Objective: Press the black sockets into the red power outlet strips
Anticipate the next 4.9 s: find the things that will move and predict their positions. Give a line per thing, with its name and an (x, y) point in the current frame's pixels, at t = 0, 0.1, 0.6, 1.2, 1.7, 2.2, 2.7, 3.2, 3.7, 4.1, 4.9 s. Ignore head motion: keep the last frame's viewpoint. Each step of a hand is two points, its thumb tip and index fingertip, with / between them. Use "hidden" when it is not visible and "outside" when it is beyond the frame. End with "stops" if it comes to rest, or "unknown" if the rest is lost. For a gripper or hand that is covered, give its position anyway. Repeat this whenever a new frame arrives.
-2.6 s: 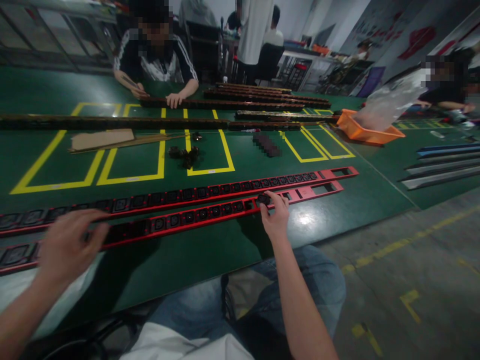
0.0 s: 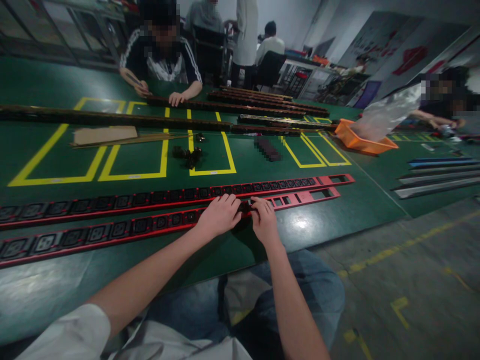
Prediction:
black socket: hidden hidden hidden hidden hidden (192, 156) (219, 175) (280, 205) (279, 204) (277, 207) (270, 202)
left hand: (240, 212)/(237, 207) (240, 212)/(237, 207) (239, 212)/(237, 207) (241, 213)/(242, 204) (239, 218)/(245, 211) (239, 218)/(250, 207) (239, 216)/(247, 210) (242, 217)/(250, 206) (241, 217)/(250, 206) (241, 217)/(250, 207) (234, 219)/(254, 211)
right hand: (255, 210)/(249, 209) (255, 210)/(249, 209) (256, 210)/(247, 209) (257, 211)/(247, 209) (246, 196)/(240, 204) (183, 172)/(187, 162) (222, 175)/(214, 167) (272, 204)/(280, 197) (279, 204)/(281, 197) (271, 205)/(280, 207) (268, 206)/(272, 194)

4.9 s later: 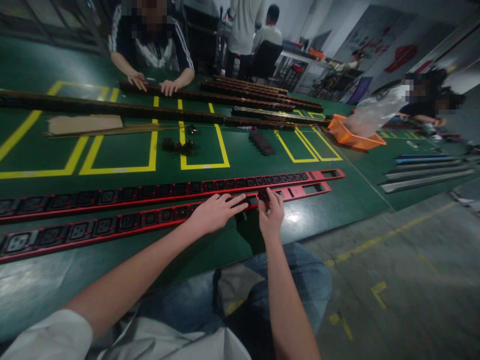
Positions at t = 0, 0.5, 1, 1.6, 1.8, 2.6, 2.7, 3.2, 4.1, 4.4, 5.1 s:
red power outlet strip: (146, 219) (146, 219) (146, 219) (146, 219) (146, 219) (146, 219) (146, 219) (146, 219) (146, 219) (131, 221) (155, 211)
black socket: (263, 196) (256, 198) (253, 200) (252, 199) (253, 199) (253, 198) (252, 199) (252, 200) (250, 200) hidden hidden
left hand: (227, 213)/(247, 205) (230, 213)/(247, 205) (232, 213)/(247, 204) (233, 213)/(246, 203) (233, 213)/(246, 203) (233, 213)/(246, 203) (233, 213)/(246, 203) (234, 213)/(245, 203) (233, 213)/(246, 202) (213, 216)/(218, 196) (139, 227)/(132, 212)
right hand: (262, 201)/(265, 188) (257, 201)/(256, 192) (255, 202)/(253, 194) stops

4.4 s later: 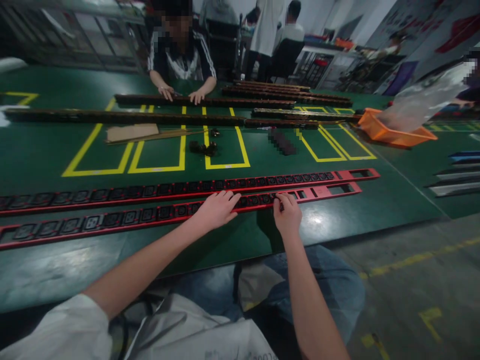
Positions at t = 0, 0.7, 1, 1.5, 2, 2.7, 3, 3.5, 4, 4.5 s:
red power outlet strip: (165, 214) (181, 209) (215, 205) (251, 203) (253, 201) (258, 198) (258, 199) (256, 199) (255, 198) (251, 198)
black socket: hidden hidden hidden hidden hidden (194, 146) (199, 148) (178, 184) (183, 198) (179, 202)
left hand: (235, 213)/(240, 195) (172, 219)/(167, 206) (220, 214)/(212, 203) (251, 212)/(247, 198) (194, 218)/(190, 204) (210, 160)/(208, 166) (199, 154)/(202, 146) (186, 188)/(185, 172) (190, 203)/(186, 189) (190, 203)/(186, 197)
right hand: (277, 199)/(274, 196) (279, 198)/(276, 196) (274, 200)/(273, 195) (273, 200)/(272, 195) (274, 200)/(272, 194) (271, 200)/(271, 193) (271, 200)/(271, 193) (272, 200)/(272, 193) (272, 200)/(271, 193) (221, 199)/(219, 197)

